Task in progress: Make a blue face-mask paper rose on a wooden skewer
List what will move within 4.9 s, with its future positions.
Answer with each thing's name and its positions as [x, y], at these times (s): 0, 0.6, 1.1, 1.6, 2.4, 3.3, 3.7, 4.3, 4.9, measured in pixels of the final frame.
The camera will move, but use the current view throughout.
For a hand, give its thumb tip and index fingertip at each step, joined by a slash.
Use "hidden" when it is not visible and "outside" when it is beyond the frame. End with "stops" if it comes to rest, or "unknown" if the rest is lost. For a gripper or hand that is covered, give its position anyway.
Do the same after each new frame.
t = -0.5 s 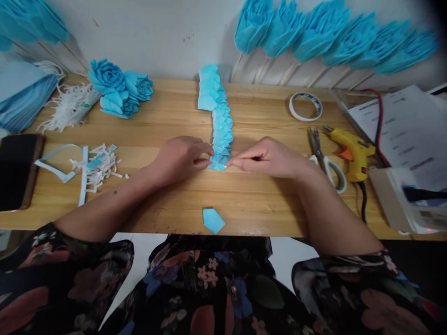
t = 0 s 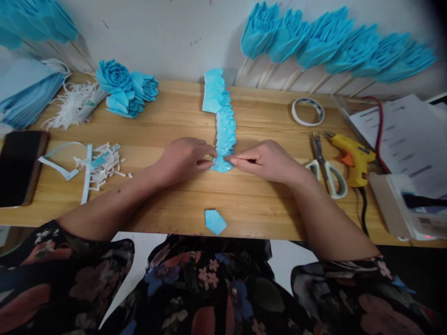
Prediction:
blue pentagon-shaped mask petal: [216, 221] [216, 221] [216, 221] [214, 223] [210, 220] [224, 146] [220, 159] [220, 152] [220, 149]
left hand: [210, 162]/[214, 157] [209, 162]/[213, 158] [210, 162]/[213, 157] [211, 161]/[211, 152] [213, 150]/[210, 151] [221, 149]/[213, 156] [223, 156]/[209, 162] stops
right hand: [233, 160]/[232, 167] [239, 154]/[236, 163] [234, 164]/[245, 175] [217, 228]/[217, 220] [212, 235]/[207, 218] [230, 145]/[228, 154] [225, 157]/[223, 156] [220, 158]/[228, 161] [223, 157]/[233, 165]

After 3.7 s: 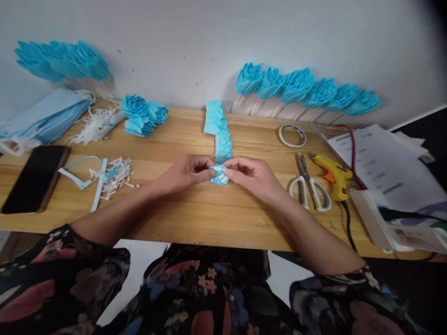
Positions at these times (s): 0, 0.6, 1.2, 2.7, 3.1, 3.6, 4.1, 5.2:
blue pentagon-shaped mask petal: [219, 173] [219, 167] [219, 165] [223, 166] [222, 166] [222, 168] [224, 158] [219, 163]
left hand: [221, 171]/[210, 176] [222, 170]/[214, 176] [223, 172]/[210, 176] [220, 171]/[218, 173] [219, 173]/[217, 175] [218, 173]/[217, 175] [218, 161]/[213, 157] [222, 171]/[212, 176]
right hand: [223, 172]/[222, 171] [219, 172]/[226, 175] [221, 172]/[230, 179] [225, 169]/[226, 175] [225, 171]/[225, 177] [225, 171]/[226, 177] [228, 164]/[229, 169] [225, 169]/[226, 177]

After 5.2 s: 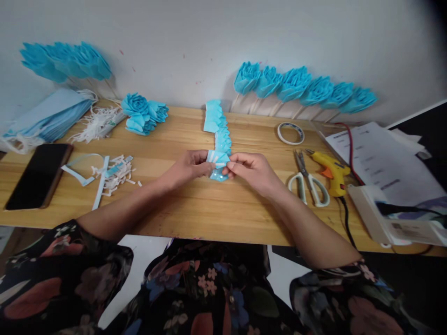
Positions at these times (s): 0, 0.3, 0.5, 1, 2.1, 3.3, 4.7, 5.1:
blue pentagon-shaped mask petal: [219, 159] [222, 152] [223, 157] [222, 160] [224, 148] [231, 155] [231, 150] [231, 151]
left hand: [221, 166]/[211, 171] [216, 153]/[203, 158] [220, 164]/[216, 166] [217, 166]/[217, 165] [132, 149]/[129, 156] [229, 156]/[223, 161] [228, 152]/[227, 152] [228, 153]/[227, 153]
right hand: [224, 165]/[226, 172] [227, 159]/[229, 165] [226, 164]/[228, 169] [225, 166]/[226, 173] [228, 157]/[230, 163] [235, 158]/[241, 165] [235, 155]/[235, 160] [235, 156]/[235, 160]

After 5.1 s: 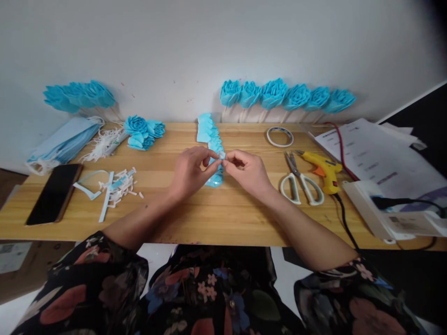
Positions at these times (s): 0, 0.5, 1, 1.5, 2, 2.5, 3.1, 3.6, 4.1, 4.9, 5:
left hand: [217, 160]/[217, 161] [217, 160]/[217, 163] [218, 158]/[210, 162] [218, 163]/[212, 165] [214, 156]/[212, 156] [217, 157]/[211, 160] [213, 150]/[209, 161] [217, 159]/[217, 161] stops
right hand: [224, 163]/[224, 166] [223, 162]/[225, 166] [223, 161]/[225, 164] [222, 165]/[233, 170] [222, 161]/[226, 164] [223, 160]/[226, 164] [225, 158]/[230, 164] [224, 160]/[228, 166] [223, 163]/[221, 165] [223, 163]/[223, 168] [223, 163]/[223, 168]

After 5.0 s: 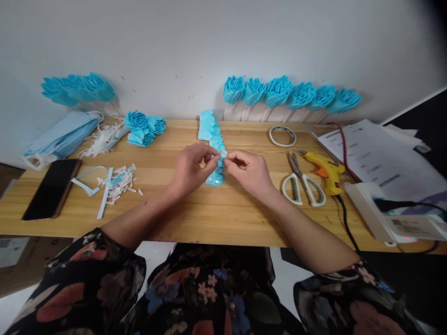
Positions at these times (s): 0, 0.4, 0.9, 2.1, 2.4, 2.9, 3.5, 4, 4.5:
left hand: [217, 157]/[218, 160] [216, 157]/[218, 161] [184, 148]/[184, 153] [220, 156]/[219, 159] [220, 158]/[219, 158] [216, 156]/[218, 161] [215, 150]/[213, 151] [224, 160]/[215, 165] [216, 159]/[211, 163]

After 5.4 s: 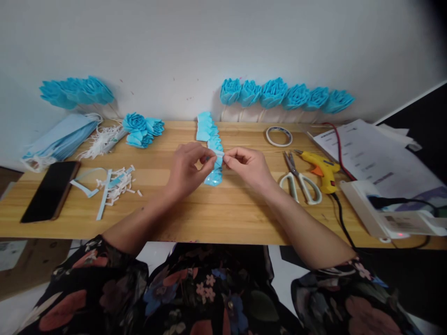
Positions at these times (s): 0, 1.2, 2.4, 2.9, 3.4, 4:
blue pentagon-shaped mask petal: [219, 160] [218, 162] [211, 175] [213, 174] [214, 162] [213, 195]
left hand: [213, 157]/[211, 161] [213, 158]/[214, 163] [208, 166]/[209, 167] [212, 168]/[209, 172] [207, 155]/[207, 164] [203, 181]/[207, 184]
right hand: [223, 158]/[222, 162] [223, 162]/[220, 166] [218, 172]/[218, 175] [219, 170]/[218, 174] [221, 161]/[224, 167] [221, 193]/[222, 196]

